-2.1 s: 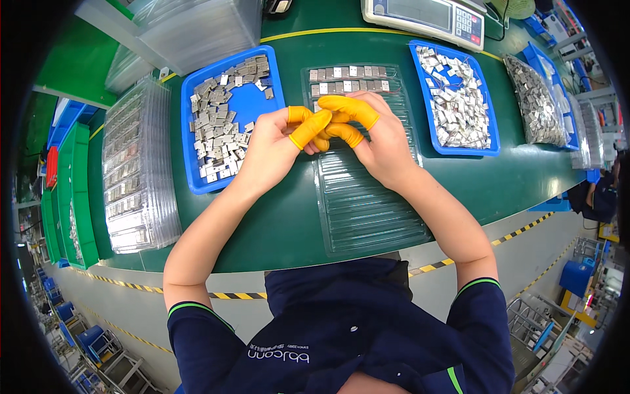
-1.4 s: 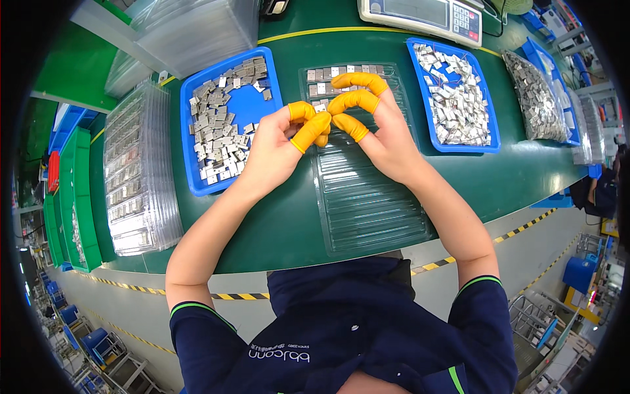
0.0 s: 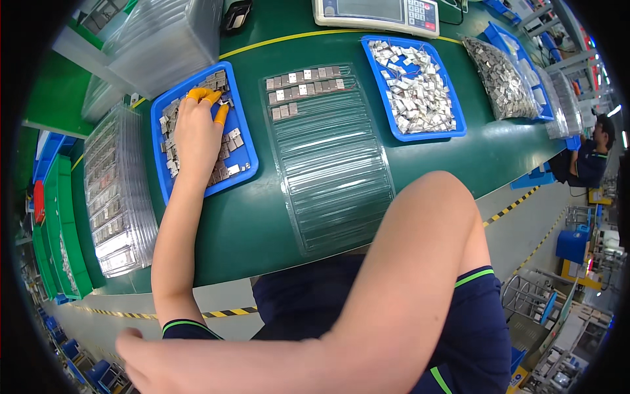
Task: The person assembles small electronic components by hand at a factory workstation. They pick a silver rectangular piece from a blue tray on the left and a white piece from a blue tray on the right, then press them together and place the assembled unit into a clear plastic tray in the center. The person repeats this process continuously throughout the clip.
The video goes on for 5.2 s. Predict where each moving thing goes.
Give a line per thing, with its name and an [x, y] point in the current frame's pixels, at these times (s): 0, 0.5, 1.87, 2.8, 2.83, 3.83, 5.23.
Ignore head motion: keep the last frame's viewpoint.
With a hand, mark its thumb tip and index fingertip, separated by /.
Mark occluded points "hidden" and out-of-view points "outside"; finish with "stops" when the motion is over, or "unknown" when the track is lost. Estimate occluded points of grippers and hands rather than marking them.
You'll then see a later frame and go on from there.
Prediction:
silver rectangular shell: hidden hidden [276, 113] [300, 144] [300, 143] [299, 108] [298, 106]
small white insert: hidden hidden [305, 101] [313, 143] [313, 142] hidden hidden
left hand: [219, 108]/[211, 96] [218, 104]/[211, 98] [268, 120]/[270, 107] [290, 143]/[295, 132] [291, 143]/[296, 132] [254, 112]/[251, 104] [224, 109]/[222, 98]
right hand: [248, 364]/[225, 365] [378, 85]/[369, 65] [310, 109]/[306, 99] [307, 152]/[304, 124] [307, 151]/[304, 125] [317, 105]/[318, 97] [397, 81]/[399, 71]

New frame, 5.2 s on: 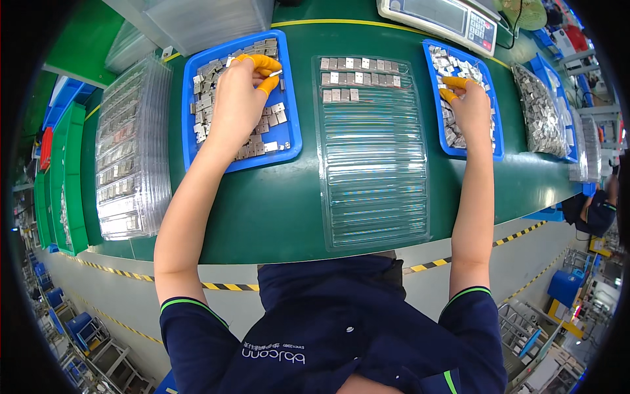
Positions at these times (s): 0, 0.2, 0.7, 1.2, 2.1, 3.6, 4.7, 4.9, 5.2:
silver rectangular shell: [276, 73] [296, 66] [348, 102] [360, 135] [366, 95] stops
small white insert: [443, 86] [450, 81] [359, 100] [366, 136] hidden hidden hidden hidden hidden
silver rectangular shell: hidden hidden hidden hidden hidden [292, 74] [338, 101] [344, 117] [355, 116]
small white insert: hidden hidden hidden hidden hidden hidden [349, 102] [354, 118] [363, 116]
left hand: [271, 79]/[270, 67] [293, 74]/[290, 61] [339, 113]/[337, 98] [342, 136]/[346, 121] [254, 79]/[251, 63] [286, 78]/[283, 67] [332, 109]/[333, 96] [335, 119]/[338, 105] [343, 119]/[345, 104]
right hand: [448, 92]/[452, 83] [453, 85]/[458, 75] [368, 108]/[369, 91] [363, 134]/[354, 120] [377, 100]/[375, 91] [448, 91]/[449, 82] [360, 113]/[357, 98] [360, 123]/[351, 110] [361, 115]/[350, 105]

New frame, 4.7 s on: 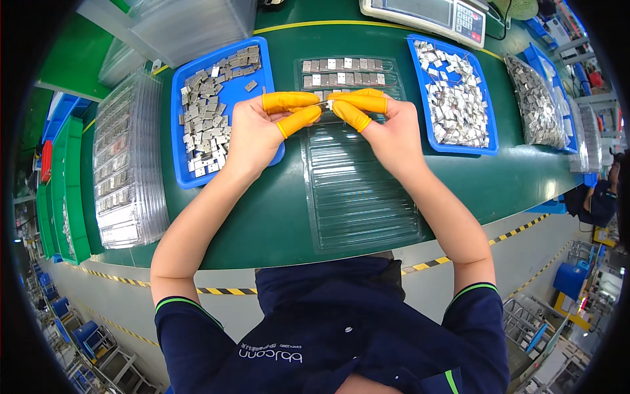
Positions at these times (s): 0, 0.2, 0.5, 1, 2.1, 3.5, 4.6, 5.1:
silver rectangular shell: [322, 103] [328, 120] [337, 118] [336, 124] [336, 97] [355, 94] stops
small white insert: [331, 104] [337, 120] [345, 117] hidden hidden hidden hidden hidden
silver rectangular shell: hidden hidden hidden hidden hidden [251, 88] [308, 96] [316, 102]
small white insert: hidden hidden hidden hidden hidden [434, 73] [346, 94] [328, 107]
left hand: [313, 113]/[315, 100] [316, 123]/[320, 108] [322, 122]/[325, 107] unknown
right hand: [342, 115]/[339, 99] [342, 125]/[333, 112] [342, 117]/[331, 108] [341, 126]/[334, 114] [356, 104]/[354, 92] [435, 76]/[440, 69] [353, 105]/[351, 90] [340, 115]/[338, 99]

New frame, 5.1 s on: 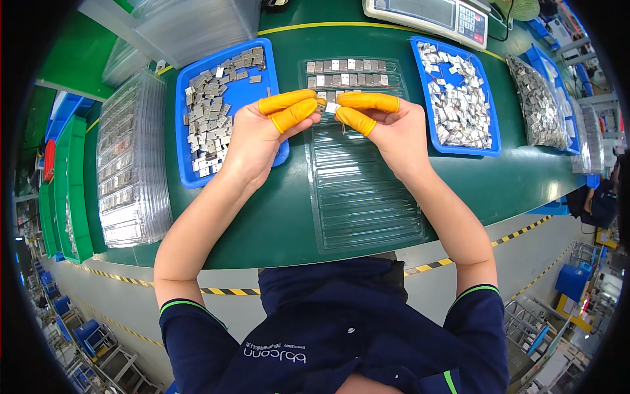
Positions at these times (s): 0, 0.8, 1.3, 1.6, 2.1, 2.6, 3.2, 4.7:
silver rectangular shell: [321, 102] [328, 108] [335, 124] [337, 113] [368, 95] stops
small white insert: [333, 107] [338, 108] [340, 124] hidden hidden hidden hidden hidden
silver rectangular shell: hidden hidden hidden hidden hidden [253, 83] [283, 76] [337, 120]
small white insert: hidden hidden hidden hidden hidden hidden [443, 78] [347, 122]
left hand: [306, 104]/[310, 94] [315, 111]/[316, 100] [321, 123]/[325, 114] [326, 113]/[330, 104] [242, 80]/[240, 67] [253, 90]/[248, 78] [279, 83]/[278, 70] [323, 121]/[327, 111]
right hand: [344, 116]/[343, 100] [349, 117]/[349, 100] [340, 131]/[336, 115] [350, 115]/[348, 102] [382, 99]/[382, 88] [447, 77]/[451, 73] [445, 84]/[448, 73] [348, 129]/[345, 115]

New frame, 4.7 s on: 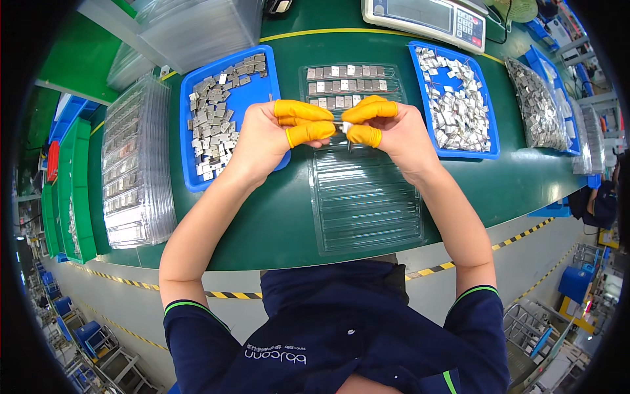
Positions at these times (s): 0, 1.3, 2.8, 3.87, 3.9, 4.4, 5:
silver rectangular shell: [338, 125] [374, 101] stops
silver rectangular shell: hidden hidden [292, 90] [335, 117] [335, 117] [344, 148] [360, 104]
small white insert: hidden hidden [391, 78] [345, 116] [345, 117] [353, 148] hidden
left hand: [323, 126]/[327, 116] [234, 80]/[232, 68] [289, 96]/[289, 82] [326, 127]/[326, 111] [326, 127]/[326, 112] [332, 151]/[336, 139] [338, 139]/[338, 111]
right hand: [347, 134]/[345, 120] [439, 82]/[444, 71] [396, 83]/[401, 74] [358, 124]/[355, 114] [358, 125]/[355, 114] [353, 153]/[346, 141] [374, 113]/[374, 101]

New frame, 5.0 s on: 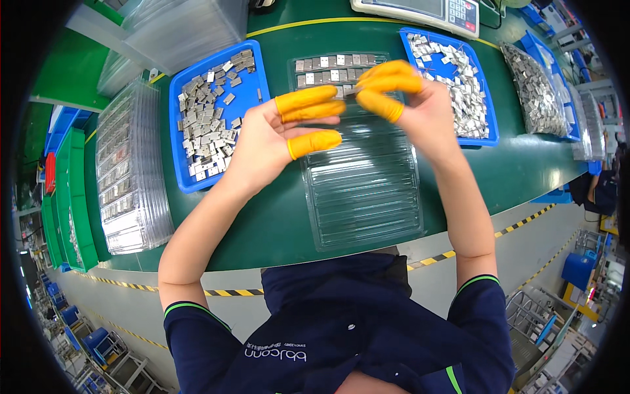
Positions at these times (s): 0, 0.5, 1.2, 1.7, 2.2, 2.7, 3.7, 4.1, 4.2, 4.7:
silver rectangular shell: [352, 94] [376, 89] stops
silver rectangular shell: hidden hidden hidden [263, 95] [309, 96] [316, 104] [325, 129] [323, 117] [323, 114] [320, 100]
small white insert: hidden hidden hidden [429, 58] [355, 82] [333, 102] [333, 130] hidden hidden hidden
left hand: [331, 131]/[329, 102] [325, 139]/[330, 122] [239, 96]/[238, 83] [255, 104]/[251, 91] [298, 102]/[299, 97] [314, 117]/[312, 108] [318, 135]/[320, 124] [320, 108]/[324, 116] [322, 112]/[325, 117] [323, 116]/[319, 109]
right hand: [367, 102]/[367, 89] [391, 94]/[389, 84] [435, 79]/[438, 71] [430, 65]/[433, 54] [369, 87]/[367, 72] [345, 111]/[345, 92] [336, 137]/[331, 122] [339, 122]/[339, 101] [337, 125]/[336, 101] [339, 118]/[335, 108]

